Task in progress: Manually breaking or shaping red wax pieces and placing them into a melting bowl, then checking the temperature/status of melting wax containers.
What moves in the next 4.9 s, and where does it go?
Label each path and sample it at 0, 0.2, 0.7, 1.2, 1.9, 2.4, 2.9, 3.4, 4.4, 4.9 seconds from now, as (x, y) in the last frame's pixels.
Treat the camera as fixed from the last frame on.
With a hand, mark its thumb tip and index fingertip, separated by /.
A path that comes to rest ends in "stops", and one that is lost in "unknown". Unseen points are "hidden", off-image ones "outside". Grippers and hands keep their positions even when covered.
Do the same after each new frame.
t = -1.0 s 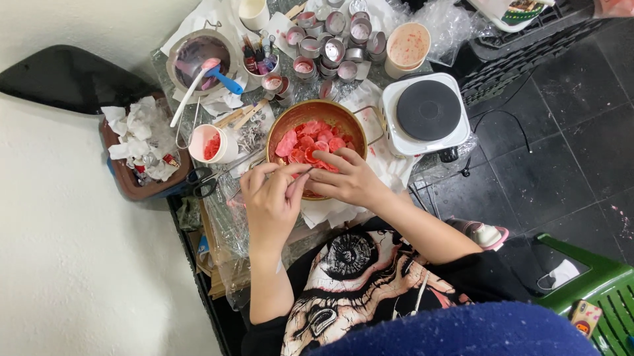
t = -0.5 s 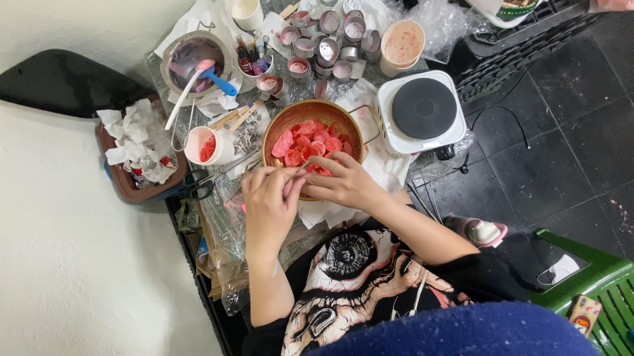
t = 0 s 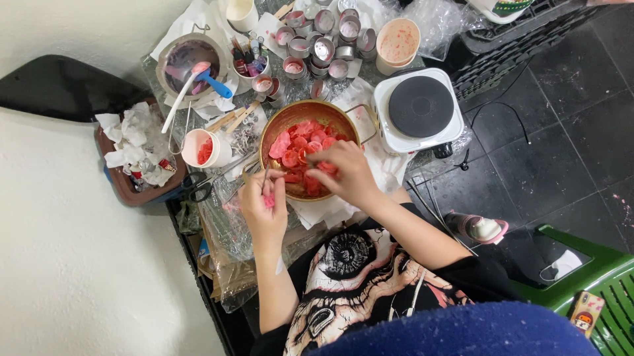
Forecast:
gold two-handled pot of red wax: (309, 149) (309, 149) (309, 149) (309, 149) (309, 148) (308, 149) (308, 150) (308, 148) (304, 155) (289, 154)
left hand: (282, 179)/(279, 177) (296, 180)/(280, 193) (222, 191)/(221, 208) (255, 186)/(238, 179) (264, 182)/(256, 177) (255, 180)/(255, 176) (255, 181)/(254, 175) (253, 182)/(252, 175) (250, 186)/(259, 175) (233, 188)/(244, 178)
right hand: (308, 179)/(311, 167) (309, 187)/(307, 175) (329, 178)/(324, 170) (351, 150)/(346, 127) (372, 146)/(369, 130) (370, 155)/(373, 144) (358, 163)/(353, 152) (357, 170)/(352, 166) (353, 165)/(352, 159) (345, 200)/(350, 192)

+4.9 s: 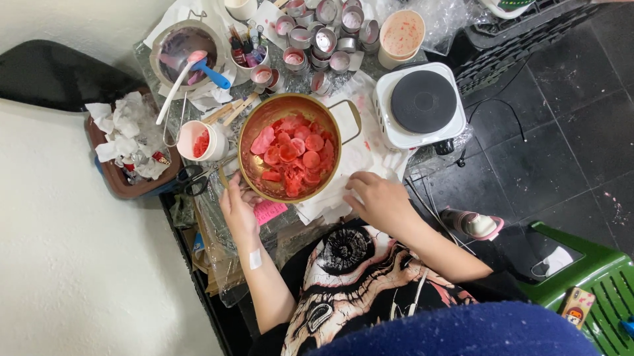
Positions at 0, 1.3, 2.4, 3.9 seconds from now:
gold two-handled pot of red wax: (289, 148) (447, 96) stops
pink sticky note: (268, 210) (268, 210) (268, 210) (299, 136)
left hand: (230, 182)/(242, 171) (346, 114)/(353, 106) (274, 199)/(258, 180) (277, 143)/(279, 140)
right hand: (346, 196)/(351, 189) (339, 191)/(336, 179) (307, 150)/(309, 119) (317, 160)/(321, 145)

